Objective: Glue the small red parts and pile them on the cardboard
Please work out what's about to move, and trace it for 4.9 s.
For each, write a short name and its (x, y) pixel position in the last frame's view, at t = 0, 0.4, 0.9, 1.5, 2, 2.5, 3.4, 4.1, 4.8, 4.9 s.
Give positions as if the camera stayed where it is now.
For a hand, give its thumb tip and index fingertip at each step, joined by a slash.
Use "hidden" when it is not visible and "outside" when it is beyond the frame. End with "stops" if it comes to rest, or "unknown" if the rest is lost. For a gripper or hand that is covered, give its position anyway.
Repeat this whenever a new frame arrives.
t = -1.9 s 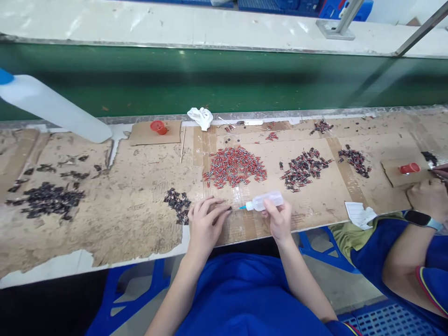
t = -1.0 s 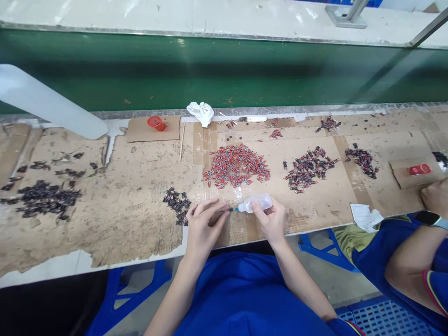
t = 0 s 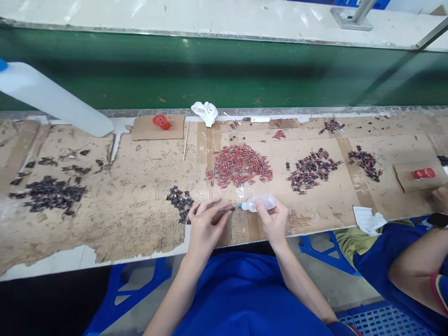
small glue bottle with blue nozzle: (259, 203) (279, 199) (282, 196) (282, 196) (282, 196) (282, 196) (282, 197) (284, 210) (267, 203) (266, 203)
small black plastic part: (232, 209) (231, 208) (218, 208) (220, 207) (223, 208) (228, 213) hidden (318, 195) stops
small red part: hidden hidden hidden (221, 207) (225, 209) (229, 215) hidden hidden hidden hidden
left hand: (228, 210)/(230, 207) (225, 209)/(232, 206) (211, 212)/(217, 208) (214, 211)/(219, 207) (220, 213)/(225, 209) (227, 217)/(228, 214) (186, 191)/(185, 195) (234, 209)/(237, 205) stops
right hand: (256, 199)/(255, 204) (276, 197)/(281, 192) (227, 185)/(224, 185) (227, 209)/(218, 213) (230, 211)/(224, 213) (230, 215)/(229, 216) (287, 192)/(290, 181) (284, 205)/(274, 203) (258, 201)/(261, 205) (258, 201)/(261, 206)

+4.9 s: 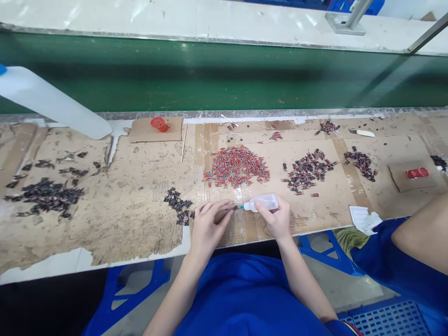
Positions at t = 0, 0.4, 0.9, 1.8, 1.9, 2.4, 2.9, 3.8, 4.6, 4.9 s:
small glue bottle with blue nozzle: (262, 203) (261, 202) (259, 200) (282, 198) (283, 198) (289, 205) stops
small red part: hidden hidden hidden hidden hidden (247, 182) (236, 194) (232, 208) (234, 211) (235, 212)
left hand: (230, 210)/(232, 205) (232, 210)/(232, 208) (232, 209)/(233, 208) (231, 210)/(235, 205) (232, 209)/(236, 205) (229, 207)/(235, 208) (228, 210)/(224, 203) stops
right hand: (255, 201)/(258, 206) (255, 201)/(257, 206) (254, 201)/(255, 204) (277, 198)/(286, 190) (276, 196)/(284, 187) (249, 182)/(245, 182) (240, 196)/(233, 195) (232, 212)/(229, 205) (237, 214)/(226, 212) (237, 215)/(228, 214)

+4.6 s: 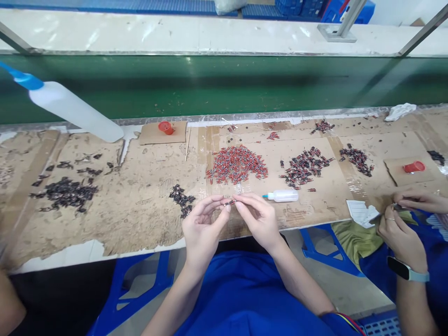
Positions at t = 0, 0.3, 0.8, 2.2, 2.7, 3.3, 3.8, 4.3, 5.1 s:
small glue bottle with blue nozzle: (283, 195) (283, 195) (282, 197) (275, 198) (252, 190) (250, 191) (248, 193) (251, 193) (269, 186)
left hand: (230, 205)/(222, 197) (232, 206)/(224, 198) (282, 184)/(286, 180) (228, 200)/(226, 198) (221, 201)/(224, 198) (222, 201)/(223, 199) (221, 200)/(223, 199) (222, 200)/(223, 199) (215, 200)/(219, 200)
right hand: (236, 203)/(226, 201) (236, 204)/(227, 203) (278, 201)/(275, 190) (271, 198)/(270, 194) (247, 188)/(248, 193) (243, 189)/(244, 193) (241, 191)/(242, 193) (244, 190)/(244, 192) (250, 180)/(253, 175)

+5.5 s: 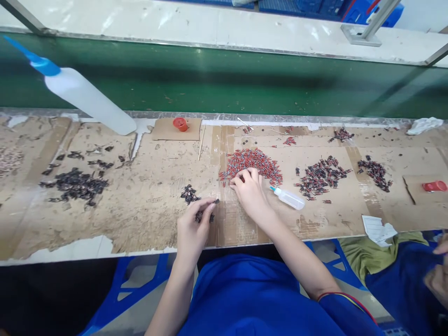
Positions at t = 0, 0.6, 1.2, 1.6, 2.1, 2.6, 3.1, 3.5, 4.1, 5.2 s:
small glue bottle with blue nozzle: (290, 199) (290, 199) (290, 199) (290, 199) (290, 199) (290, 199) (291, 203) (275, 198) (268, 202) (267, 201)
small black plastic part: (216, 202) (222, 201) (235, 217) (243, 219) (249, 208) hidden hidden hidden hidden hidden
small red part: hidden (228, 198) (237, 216) (245, 218) (251, 208) hidden hidden hidden hidden hidden
small black plastic part: hidden hidden hidden hidden hidden hidden (228, 195) (240, 204) stops
left hand: (212, 205)/(214, 202) (219, 205)/(223, 200) (233, 220)/(235, 215) (240, 223)/(241, 217) (251, 210)/(250, 206) (189, 185)/(188, 184) (222, 195)/(223, 198) (239, 206)/(238, 194) (237, 204)/(239, 201) (238, 204)/(240, 202)
right hand: (231, 185)/(229, 187) (230, 201)/(222, 199) (240, 215)/(236, 208) (248, 219)/(244, 211) (253, 211)/(248, 209) (298, 198)/(304, 186) (287, 206)/(288, 199) (272, 195)/(271, 198) (263, 199)/(263, 204) (263, 198)/(261, 202)

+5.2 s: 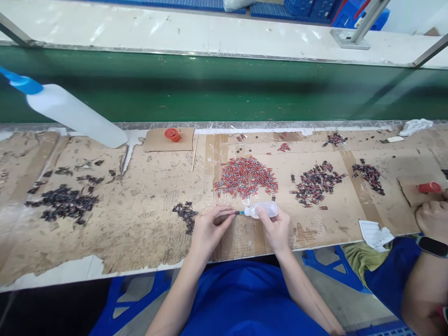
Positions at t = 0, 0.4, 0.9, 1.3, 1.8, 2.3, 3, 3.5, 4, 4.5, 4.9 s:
small glue bottle with blue nozzle: (262, 210) (282, 210) (292, 204) (292, 204) (292, 204) (292, 204) (292, 204) (289, 209) (289, 215) (282, 212) (269, 208)
small black plastic part: (237, 213) (236, 213) (221, 212) (206, 208) (214, 200) (222, 204) (263, 207) hidden hidden hidden hidden
small red part: hidden hidden hidden (214, 190) (215, 196) (224, 202) (266, 207) hidden hidden hidden hidden
left hand: (233, 215)/(235, 212) (233, 214)/(236, 210) (217, 215)/(220, 211) (205, 212)/(203, 206) (215, 205)/(209, 198) (224, 210)/(217, 200) (265, 210)/(259, 203) (189, 199)/(193, 203) (233, 214)/(234, 219) (237, 212)/(241, 209) (236, 213)/(238, 204)
right hand: (257, 207)/(256, 211) (276, 207)/(280, 202) (227, 196)/(220, 197) (213, 191)/(213, 195) (219, 198)/(212, 201) (227, 201)/(218, 205) (270, 206)/(261, 206) (293, 209)/(287, 198) (284, 216)/(278, 203) (277, 208)/(273, 207) (263, 203)/(262, 208)

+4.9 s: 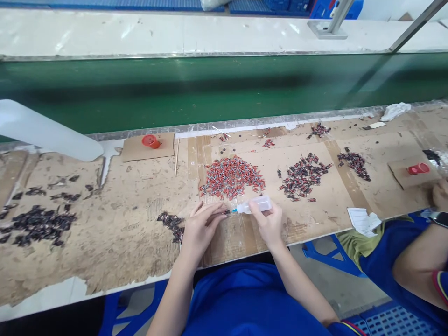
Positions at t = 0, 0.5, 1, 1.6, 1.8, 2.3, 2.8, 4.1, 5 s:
small glue bottle with blue nozzle: (255, 205) (251, 204) (253, 204) (251, 204) (254, 204) (276, 209) stops
left hand: (224, 214)/(225, 205) (224, 213)/(226, 209) (223, 212)/(226, 210) (224, 212)/(226, 210) (224, 212)/(226, 210) (221, 198)/(222, 199) (225, 201)/(229, 202) (229, 213)/(233, 214) (225, 214)/(231, 214)
right hand: (249, 201)/(249, 206) (245, 202)/(245, 205) (249, 200)/(247, 204) (245, 202)/(244, 204) (250, 199)/(249, 203) (269, 210)/(277, 206) (235, 213)/(234, 208) (231, 213)/(231, 215) (229, 213)/(228, 219)

